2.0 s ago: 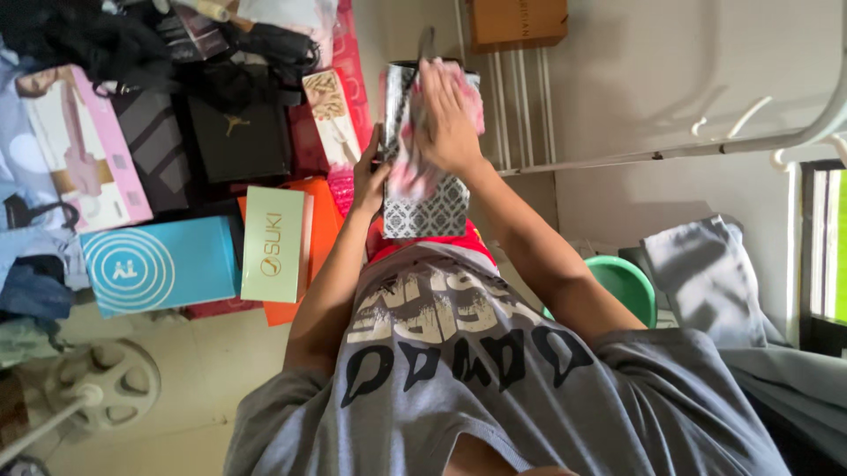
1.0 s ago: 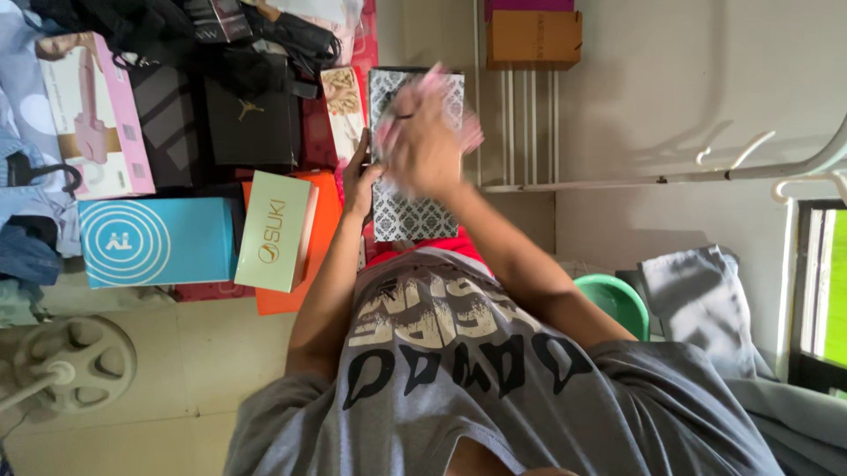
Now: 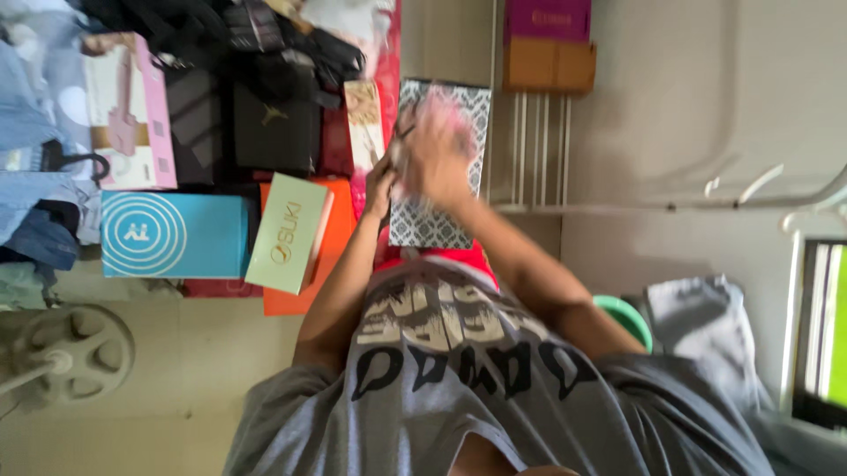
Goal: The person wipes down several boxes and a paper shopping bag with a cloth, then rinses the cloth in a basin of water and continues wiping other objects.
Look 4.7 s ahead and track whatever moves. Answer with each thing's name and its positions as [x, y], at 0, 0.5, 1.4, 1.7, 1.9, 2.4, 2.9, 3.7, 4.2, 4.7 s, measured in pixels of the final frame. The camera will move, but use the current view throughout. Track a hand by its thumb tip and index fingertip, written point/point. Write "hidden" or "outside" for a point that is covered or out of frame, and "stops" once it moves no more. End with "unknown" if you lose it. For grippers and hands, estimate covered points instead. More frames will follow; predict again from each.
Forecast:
black-and-white patterned paper shopping bag: [438, 165] [442, 162] [425, 157] [404, 146] [409, 130] [417, 142] [415, 153] [423, 128] [420, 128] [419, 119]
pink and white patterned cloth: [434, 135] [441, 152] [406, 144] [436, 143] [433, 121] [425, 116] [432, 174] [441, 156] [436, 157] [433, 147]
left hand: [393, 167]/[392, 141] [403, 169]/[393, 137] [382, 158]/[379, 134] [363, 158]/[371, 142] [364, 146]/[383, 141] [371, 156]/[394, 149] [364, 143]/[358, 123] [422, 448]/[421, 436] [428, 454]/[418, 457] [363, 155]/[345, 128]
right hand: [410, 171]/[415, 129] [427, 160]/[419, 126] [402, 164]/[403, 121] [457, 138]/[456, 96] [445, 140]/[441, 101] [432, 109]/[448, 59] [445, 178]/[467, 142] [453, 167]/[472, 124] [449, 167]/[477, 128] [446, 157]/[480, 123]

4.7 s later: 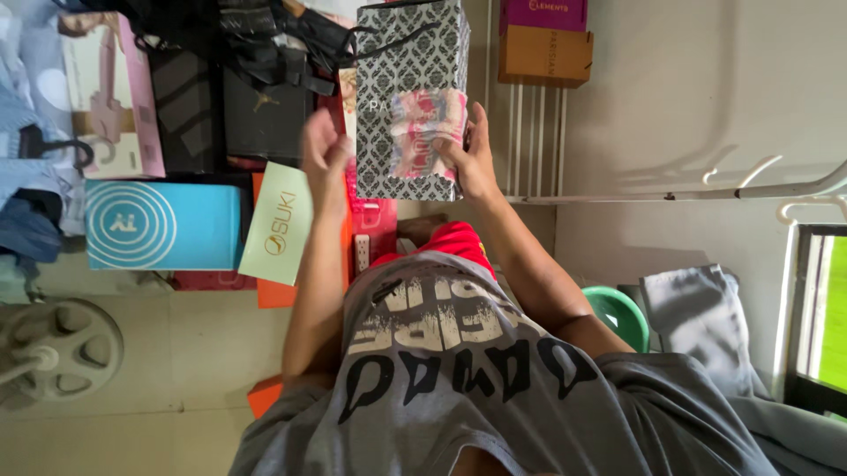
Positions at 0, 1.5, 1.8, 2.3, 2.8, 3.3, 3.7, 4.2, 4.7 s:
black-and-white patterned paper shopping bag: [410, 103] [408, 101] [408, 133] [426, 125] [432, 138] [431, 166] [441, 120] [443, 131] [446, 133]
pink and white patterned cloth: [427, 132] [386, 158] [432, 71] [445, 130] [499, 75] [490, 91] [411, 98] [425, 127] [456, 123]
left hand: [354, 146]/[333, 118] [351, 160]/[386, 140] [353, 163]/[396, 153] [362, 163]/[401, 158] [352, 158]/[372, 148] [368, 165]/[347, 127] [367, 140]/[354, 121] [370, 154]/[359, 136] [372, 149]/[363, 135]
right hand: [441, 143]/[475, 103] [404, 160]/[396, 124] [445, 65]/[436, 33] [448, 129]/[440, 97] [518, 63]/[502, 56] [501, 78]/[509, 82] [410, 150]/[418, 106] [419, 136]/[442, 90] [430, 130]/[430, 82]

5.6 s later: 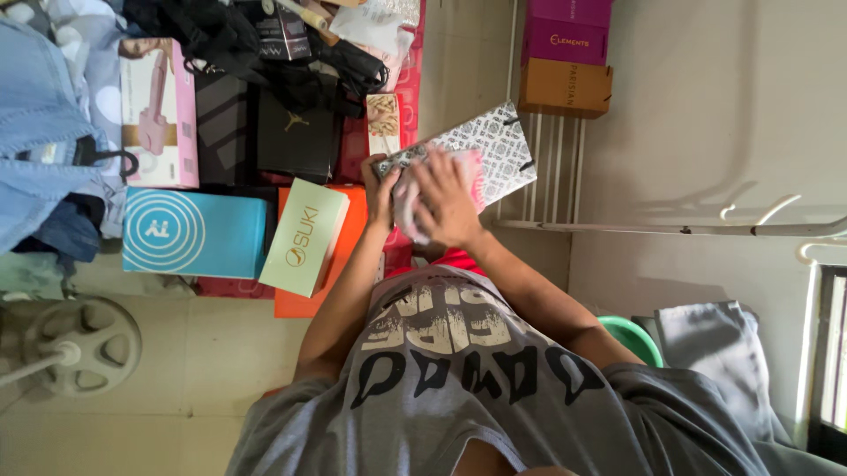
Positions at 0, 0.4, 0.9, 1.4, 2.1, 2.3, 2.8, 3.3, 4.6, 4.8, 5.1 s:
black-and-white patterned paper shopping bag: [457, 168] [457, 162] [457, 153] [457, 149] [469, 134] [459, 153] [448, 134] [449, 142] [452, 139] [441, 113] [437, 123]
pink and white patterned cloth: [431, 189] [466, 139] [493, 123] [522, 84] [413, 159] [490, 110] [440, 156] [444, 141] [455, 104] [406, 180] [508, 81]
left hand: [392, 172]/[382, 158] [398, 175]/[386, 158] [394, 167]/[381, 152] [396, 156]/[384, 138] [388, 157]/[384, 141] [390, 169]/[379, 152] [371, 162]/[363, 147] [376, 173]/[365, 156] [378, 166]/[363, 149] [360, 159]/[352, 142] [369, 162]/[390, 139]
right hand: [419, 202]/[420, 156] [449, 139]/[460, 101] [453, 156]/[461, 119] [486, 111]/[508, 74] [403, 200]/[405, 157] [465, 136]/[485, 96] [442, 158]/[456, 125] [432, 167]/[454, 118] [432, 146]/[447, 105] [423, 203]/[420, 160] [495, 110]/[496, 91]

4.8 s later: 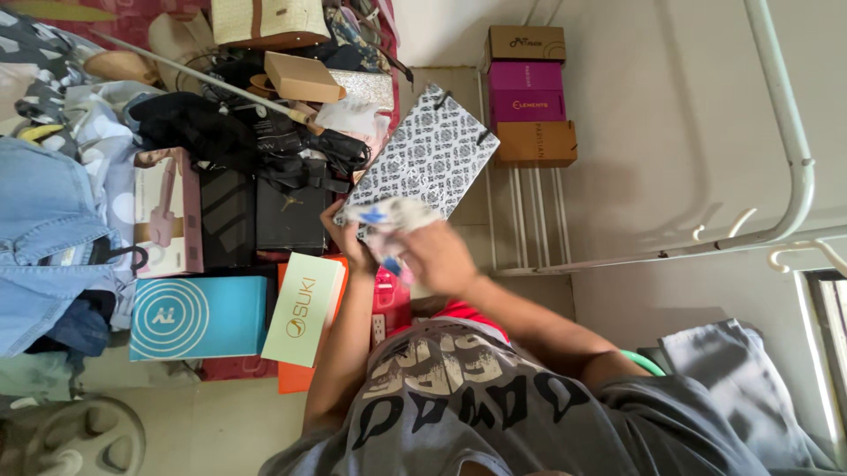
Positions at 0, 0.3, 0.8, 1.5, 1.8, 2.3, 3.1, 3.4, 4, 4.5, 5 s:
black-and-white patterned paper shopping bag: [421, 172] [417, 181] [423, 174] [394, 149] [418, 164] [423, 162] [460, 179] [430, 147] [457, 159] [447, 175] [372, 245]
pink and white patterned cloth: [392, 231] [473, 141] [480, 128] [460, 142] [413, 211] [420, 193] [526, 148] [485, 227] [515, 218] [507, 228] [437, 235]
left hand: [351, 218]/[344, 203] [359, 219]/[377, 198] [361, 213]/[386, 190] [381, 194]/[411, 185] [395, 192]/[416, 174] [384, 182]/[424, 171] [403, 204]/[436, 194] [386, 189]/[403, 180] [424, 200]/[414, 156] [417, 215]/[409, 178] [361, 272]/[346, 258]
right hand: [409, 251]/[402, 213] [466, 166]/[465, 150] [473, 139]/[483, 109] [449, 161]/[456, 135] [390, 244]/[389, 206] [403, 237]/[402, 200] [472, 164]/[472, 137] [495, 207]/[472, 195] [487, 221]/[485, 193] [480, 229]/[474, 209] [431, 241]/[423, 238]

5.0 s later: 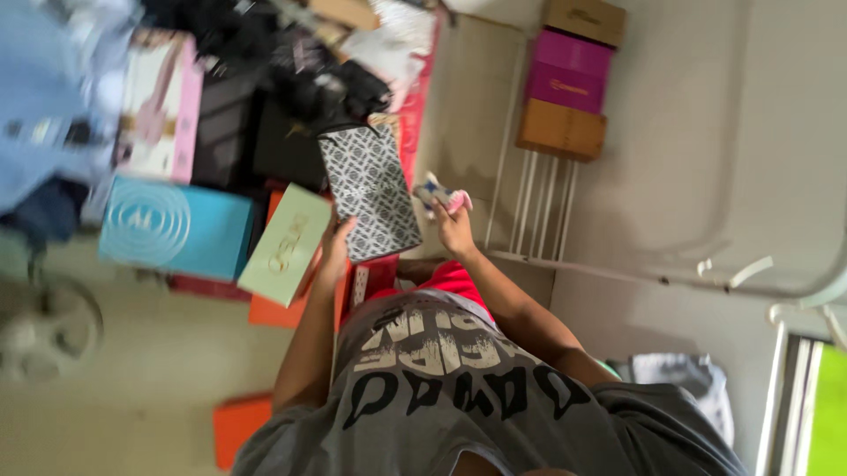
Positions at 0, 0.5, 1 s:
black-and-white patterned paper shopping bag: [371, 192] [313, 222] [304, 232]
pink and white patterned cloth: [441, 197] [319, 228] [309, 236]
left hand: [354, 217]/[341, 198] [302, 254]/[285, 247] [284, 246]/[261, 242]
right hand: [434, 202]/[426, 196] [345, 237]/[346, 216] [364, 237]/[361, 228]

